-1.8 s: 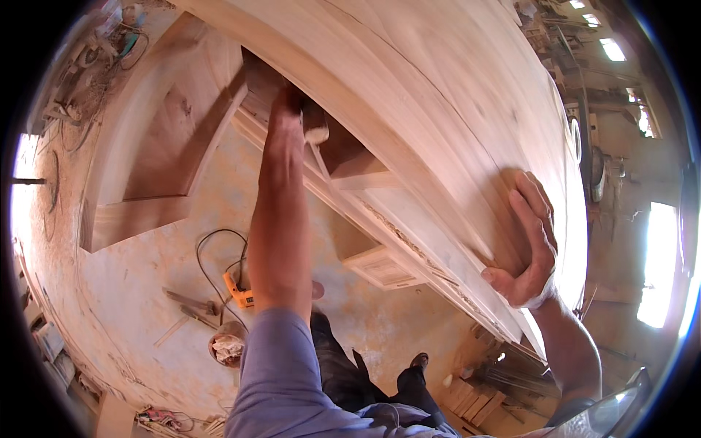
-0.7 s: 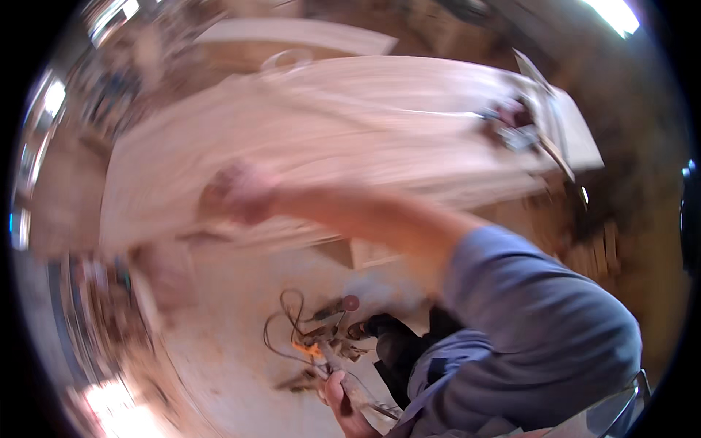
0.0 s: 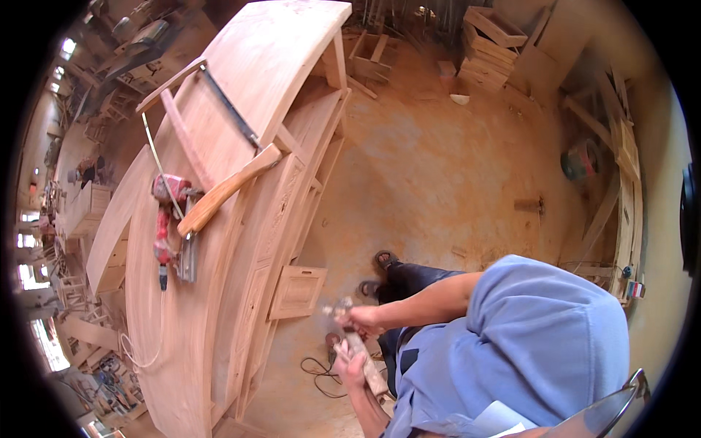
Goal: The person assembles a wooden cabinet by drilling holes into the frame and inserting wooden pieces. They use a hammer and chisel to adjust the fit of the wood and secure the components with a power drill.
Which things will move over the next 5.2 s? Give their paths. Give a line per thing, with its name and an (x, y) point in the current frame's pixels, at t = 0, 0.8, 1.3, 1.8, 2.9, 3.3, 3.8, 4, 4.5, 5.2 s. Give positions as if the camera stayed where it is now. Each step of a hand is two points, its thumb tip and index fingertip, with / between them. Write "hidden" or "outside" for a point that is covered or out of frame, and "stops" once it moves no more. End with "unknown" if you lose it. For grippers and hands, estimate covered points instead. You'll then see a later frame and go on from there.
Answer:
hammer with wooden handle: (354, 334) (491, 218) (471, 237) (437, 231) (430, 159) (436, 189) stops
flat metal chisel blade: hidden (311, 148) (276, 143) (266, 164) stops
short wooden strip with a hole: (367, 368) (314, 153) (288, 150) (280, 177) stops
left hand: (361, 354)/(355, 341) (308, 122)/(303, 133) (258, 126)/(254, 134) (250, 151)/(244, 162) (416, 231)/(402, 229) (418, 290)/(408, 292) (437, 367)/(436, 367) (436, 368)/(437, 368) (431, 384)/(429, 384) (444, 378)/(434, 377)
right hand: (340, 326)/(343, 329) (484, 197)/(484, 198) (462, 218)/(461, 219) (422, 217)/(423, 219) (451, 185)/(446, 183) (433, 190)/(427, 188) (365, 324)/(360, 318) (363, 326)/(359, 320) (382, 321)/(379, 316) (351, 361)/(346, 360)

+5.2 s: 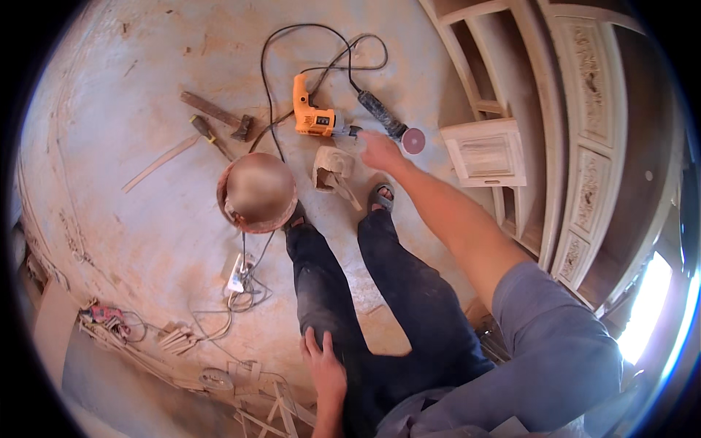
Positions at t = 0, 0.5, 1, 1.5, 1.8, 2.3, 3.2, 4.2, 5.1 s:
short wooden strip with a hole: (548, 239) (548, 239) (548, 239) (548, 239) (548, 239) (548, 239) hidden (552, 248) (537, 281)
orange corded power drill: (313, 117) (311, 119) (434, 241) (506, 417) (499, 403) (508, 366) (533, 352) (507, 355) (498, 353)
left hand: (329, 355)/(325, 335) (336, 341)/(320, 323) (393, 328)/(384, 307) (477, 410)/(508, 389) (485, 400)/(504, 378) (501, 372)/(511, 355) (519, 369)/(516, 367) (548, 280)/(551, 271) (544, 298)/(544, 294)
right hand: (363, 152)/(363, 141) (330, 134)/(327, 112) (449, 257)/(433, 218) (513, 404)/(511, 397) (502, 398)/(513, 390) (506, 373)/(502, 363) (531, 358)/(527, 346) (503, 362)/(499, 355) (502, 362)/(497, 353)

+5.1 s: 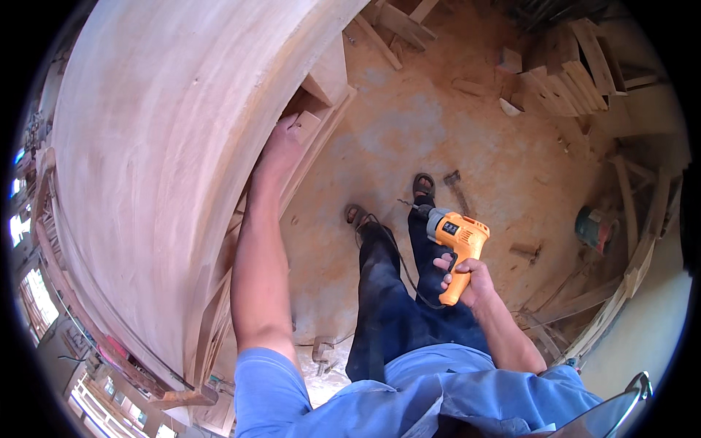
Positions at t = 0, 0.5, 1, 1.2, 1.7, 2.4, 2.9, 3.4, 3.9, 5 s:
flat metal chisel blade: (216, 175) (216, 175) (216, 175) (216, 175) (216, 175) (216, 175) (216, 175) (236, 154) (287, 187) (381, 105)
short wooden strip with a hole: (294, 137) (293, 169) (299, 164) (310, 161) (326, 142) (356, 123) (278, 171) (264, 161) (252, 151) (252, 151)
orange corded power drill: (460, 234) (464, 233) (461, 233) (460, 234) (463, 233) (465, 231) (467, 209) (470, 194) (323, 122) (326, 119)
left hand: (301, 130)/(298, 120) (298, 176)/(286, 161) (298, 173)/(286, 157) (309, 169)/(300, 160) (326, 151)/(320, 141) (346, 131)/(344, 124) (292, 129)/(266, 124) (265, 144)/(256, 149) (319, 176)/(323, 169) (429, 129)/(437, 122)
right hand: (462, 268)/(448, 256) (463, 268)/(453, 255) (461, 270)/(451, 257) (461, 270)/(450, 258) (461, 269)/(450, 256) (455, 270)/(445, 257) (466, 268)/(445, 233) (462, 255)/(435, 219) (325, 175)/(319, 175) (481, 199)/(485, 200)

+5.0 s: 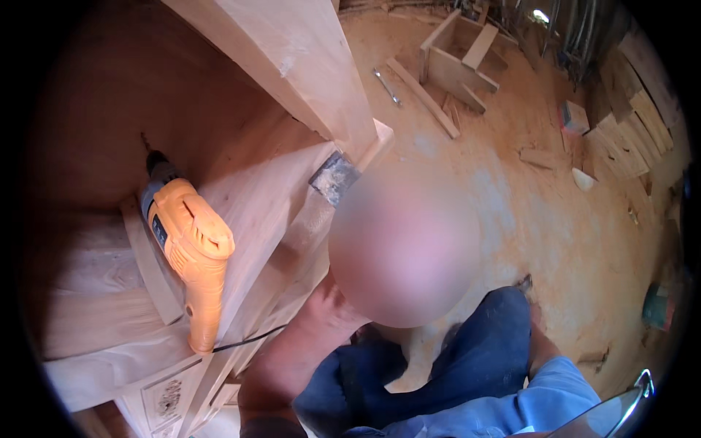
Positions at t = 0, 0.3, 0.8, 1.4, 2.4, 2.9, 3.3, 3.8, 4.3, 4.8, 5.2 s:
hammer with wooden handle: (526, 287) (517, 290) (544, 263) (454, 281) (470, 290) (452, 283) (458, 286) (442, 271) (504, 294) (491, 268) (486, 286)
flat metal chisel blade: (356, 199) (360, 215) (369, 207) (378, 192) (386, 194) (378, 191) (375, 183) (360, 171) (391, 175) (381, 163) (385, 155)
left hand: (408, 241)/(424, 224) (407, 245)/(420, 229) (413, 231)/(417, 229) (412, 222)/(423, 221) (411, 223)/(419, 223) (403, 216)/(412, 218) (399, 210)/(407, 209) (382, 192)/(391, 186) (458, 225)/(435, 184) (439, 190)/(420, 185) (436, 174)/(424, 172)
right hand: (522, 306)/(527, 307) (516, 307)/(522, 304) (544, 262)/(546, 256) (417, 296)/(436, 278) (430, 298)/(447, 288) (415, 296)/(432, 286) (412, 292)/(430, 283) (403, 285)/(421, 274) (461, 290)/(484, 285) (440, 274)/(461, 270) (426, 278)/(446, 276)

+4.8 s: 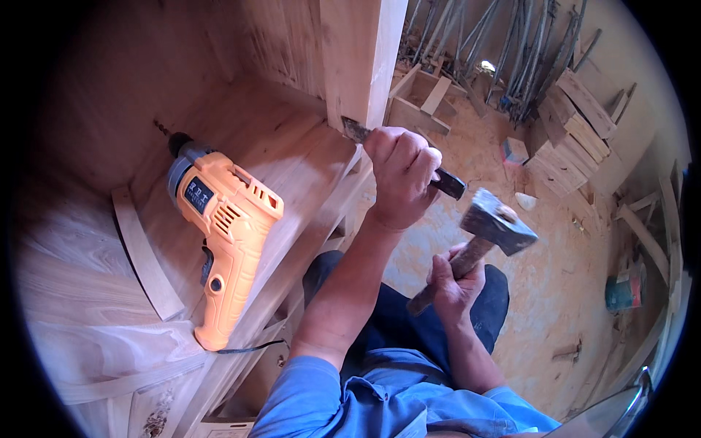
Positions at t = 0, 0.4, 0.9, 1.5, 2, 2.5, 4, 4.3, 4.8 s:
hammer with wooden handle: (473, 252) (473, 265) (456, 247) (444, 248) (429, 301) (421, 276) (456, 287) (463, 281) (443, 254)
flat metal chisel blade: (404, 158) (404, 155) (397, 157) (383, 151) (422, 222) (386, 208) (394, 193) (398, 186) (385, 176)
left hand: (445, 174)/(436, 166) (438, 167)/(435, 161) (442, 177)/(427, 166) (427, 160)/(415, 157) (464, 244)/(471, 220) (422, 232)/(438, 215) (424, 209)/(431, 207) (428, 200)/(439, 197) (417, 190)/(427, 185)
right hand: (437, 258)/(452, 253) (427, 261)/(443, 257) (420, 257)/(434, 253) (411, 256)/(424, 252) (427, 261)/(425, 257) (428, 265)/(425, 265) (407, 282)/(413, 292) (409, 279)/(418, 288) (402, 273)/(413, 279)

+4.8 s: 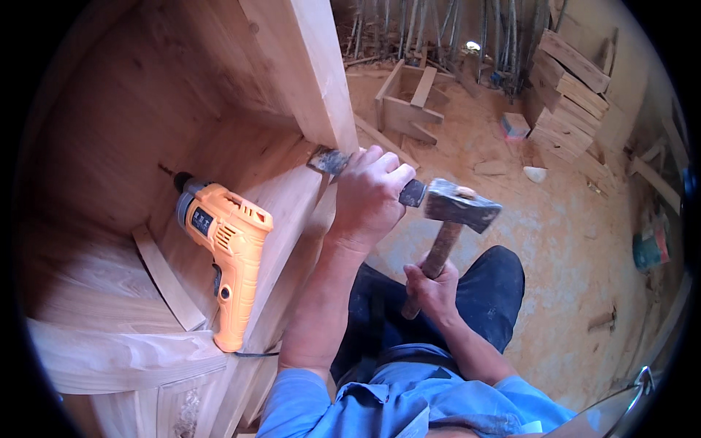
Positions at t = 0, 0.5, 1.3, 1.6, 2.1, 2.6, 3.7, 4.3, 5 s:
hammer with wooden handle: (445, 241) (459, 247) (516, 193) stops
flat metal chisel blade: (367, 176) (349, 164) (393, 205) (390, 175) (368, 156) (355, 157) (487, 287) (498, 263) (498, 263)
short wooden strip with a hole: (165, 280) (165, 280) (165, 280) (165, 280) (165, 280) (165, 280) (165, 280) (164, 258) (180, 272)
left hand: (400, 183)/(408, 177) (382, 164)/(387, 158) (437, 237)/(452, 207) (429, 195)/(441, 162) (415, 159)/(415, 130) (403, 157)/(400, 128) (228, 266)/(187, 248) (202, 266)/(179, 262) (196, 272)/(164, 257)
right hand: (407, 266)/(419, 270) (418, 271)/(427, 274) (433, 259)/(423, 247) (430, 211)/(421, 196) (413, 179)/(410, 168) (402, 182)/(401, 176) (505, 299)/(507, 297) (354, 299)/(347, 293) (221, 308)/(252, 300)

